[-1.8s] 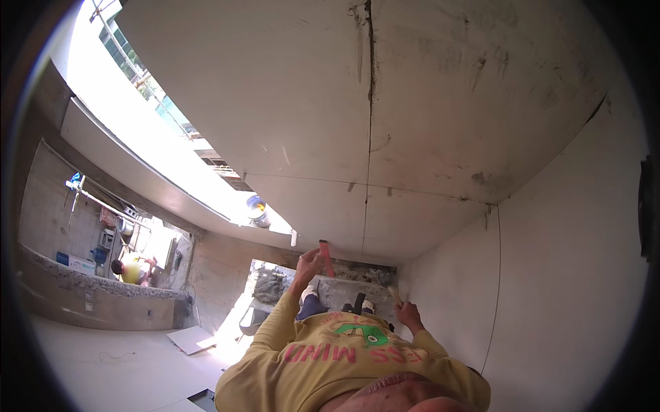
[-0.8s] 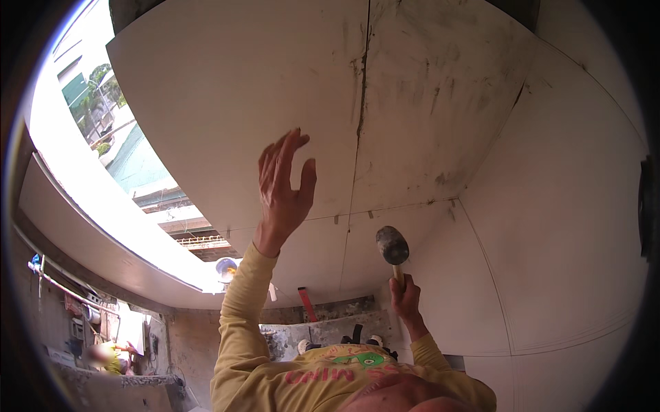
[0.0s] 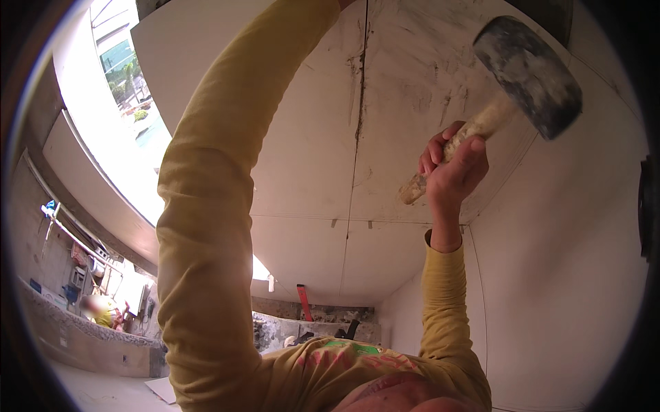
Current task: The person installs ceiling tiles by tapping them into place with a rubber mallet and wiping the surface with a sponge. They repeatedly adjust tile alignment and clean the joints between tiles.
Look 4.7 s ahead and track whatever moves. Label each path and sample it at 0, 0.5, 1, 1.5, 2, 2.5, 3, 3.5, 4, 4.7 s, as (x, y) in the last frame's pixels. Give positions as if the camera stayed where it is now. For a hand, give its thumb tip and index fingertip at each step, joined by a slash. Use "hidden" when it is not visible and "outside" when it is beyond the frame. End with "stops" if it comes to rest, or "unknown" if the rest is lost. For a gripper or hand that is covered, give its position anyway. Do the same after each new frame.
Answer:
rubber mallet with wooden handle: (510, 95) (455, 78) (468, 85) (533, 76) (486, 74) (552, 197) (469, 156) (457, 166) (470, 77) (513, 152)
right hand: (485, 134)/(445, 140) (464, 120)/(435, 132) (464, 119)/(442, 150) (523, 106)/(483, 126) (483, 101)/(454, 130) (514, 185)/(469, 166) (455, 183)/(442, 199) (439, 191)/(433, 204) (465, 104)/(463, 124) (491, 151)/(475, 149)

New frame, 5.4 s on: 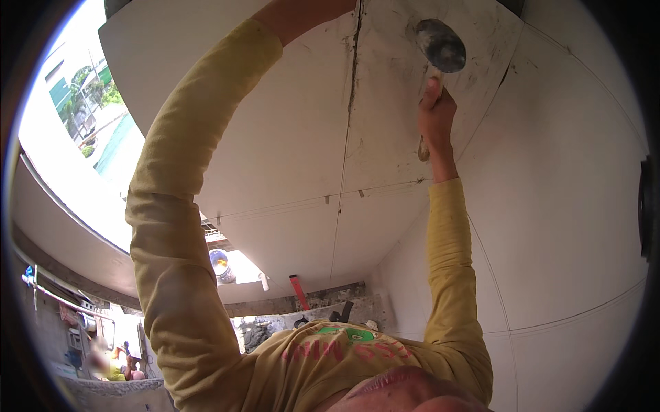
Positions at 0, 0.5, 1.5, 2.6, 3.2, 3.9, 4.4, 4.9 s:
rubber mallet with wooden handle: (438, 62) (503, 101) (449, 75) (464, 74) (449, 192) (409, 242) (449, 194) (479, 204)
left hand: outside outside (361, 2)/outside (362, 26)/outside (358, 47)/(364, 11) (398, 74)/(391, 31) (445, 126)/(458, 86) (432, 131)/(450, 82)
right hand: (438, 91)/(435, 106) (485, 112)/(454, 117) (444, 94)/(433, 119) (457, 101)/(444, 110) (444, 205)/(433, 209) (415, 257)/(412, 266) (452, 210)/(439, 206) (470, 186)/(452, 183)

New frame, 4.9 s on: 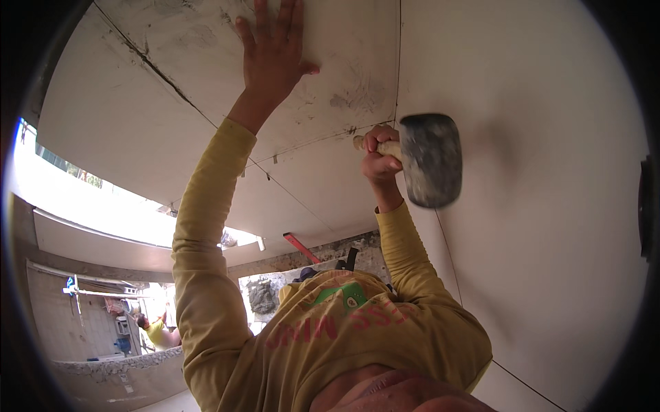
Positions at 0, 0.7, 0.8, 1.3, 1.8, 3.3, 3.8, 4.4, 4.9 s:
rubber mallet with wooden handle: (415, 157) (384, 87) (407, 94) (386, 51) (413, 137) (404, 182) (373, 97) (370, 99) (380, 164)
left hand: (318, 68)/outside (317, 65)/outside (311, 63)/outside (321, 74)/(303, 7) (320, 57)/outside (326, 98)/(302, 54) (324, 91)/(298, 44) (324, 94)/(296, 49) (325, 102)/(300, 59)
right hand: (386, 133)/(373, 129) (386, 116)/(368, 130) (404, 119)/(377, 120) (402, 102)/(378, 105) (399, 149)/(374, 128) (392, 159)/(367, 149) (374, 121)/(354, 134) (363, 123)/(346, 134) (380, 179)/(365, 198)

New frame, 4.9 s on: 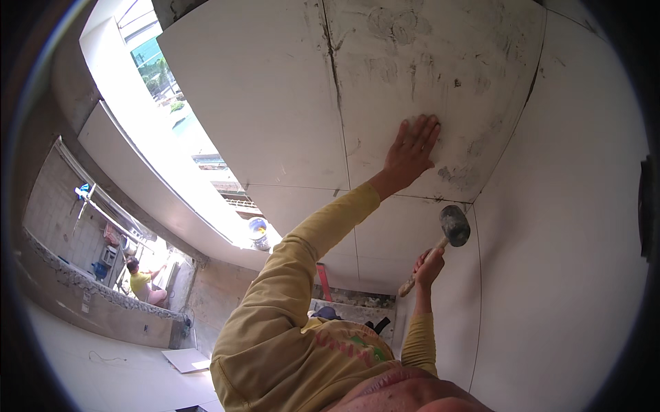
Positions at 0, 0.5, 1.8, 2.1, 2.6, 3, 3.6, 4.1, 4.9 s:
rubber mallet with wooden handle: (449, 236) (422, 225) (411, 39) (411, 40) (436, 53) (426, 92) (415, 154) (436, 226) hidden
left hand: (433, 169)/(433, 126) (341, 12)/outside (343, 13)/outside (343, 13)/outside (342, 13)/outside (345, 12)/outside (338, 16)/outside (348, 18)/outside (349, 24)/outside
right hand: (446, 248)/(425, 259) (418, 240)/(407, 253) (413, 58)/(398, 91) (409, 66)/(395, 102) (408, 85)/(391, 100) (394, 106)/(389, 118) (410, 181)/(398, 209) (412, 238)/(414, 254) unknown

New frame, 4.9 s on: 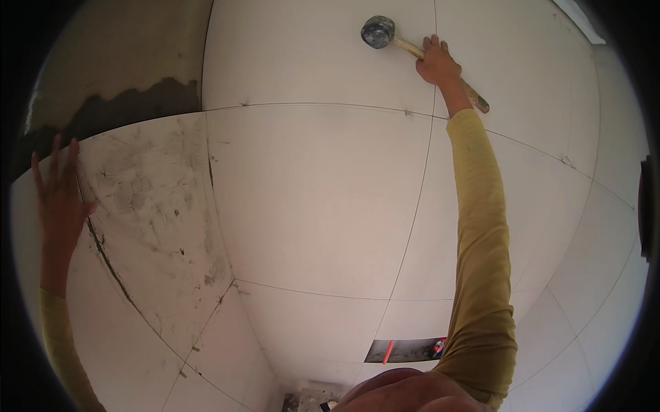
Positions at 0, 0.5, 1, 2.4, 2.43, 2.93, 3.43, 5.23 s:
rubber mallet with wooden handle: (397, 41) (405, 51) (396, 55) (397, 18) (397, 13) (401, 14) (403, 112) (387, 213)
left hand: (90, 212)/(77, 146) (87, 208)/(72, 146) (86, 207)/(73, 145) (89, 213)/(72, 147) (88, 214)/(71, 147) (81, 207)/(67, 147) (83, 201)/(75, 148) unknown
right hand: (422, 60)/(428, 42) (433, 68)/(435, 45) (426, 68)/(428, 45) (426, 33)/(423, 7) (425, 30)/(423, 4) (427, 27)/(427, 4) (435, 113)/(422, 79) (419, 207)/(406, 178)

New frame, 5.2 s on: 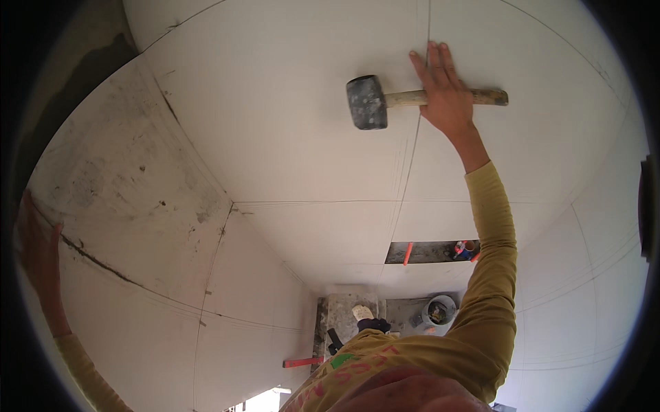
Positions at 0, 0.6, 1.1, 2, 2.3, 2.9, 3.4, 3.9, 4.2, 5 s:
rubber mallet with wooden handle: (390, 101) (275, 258) (130, 208) (244, 266) (326, 331) (332, 366) stops
right hand: (433, 93)/(410, 56) (292, 261)/(301, 256) (141, 240)/(152, 245) (255, 279)/(265, 278) (344, 325)/(347, 318) (341, 352)/(337, 350) (337, 352)/(333, 349) (329, 361)/(329, 358) (264, 411)/(263, 410) outside

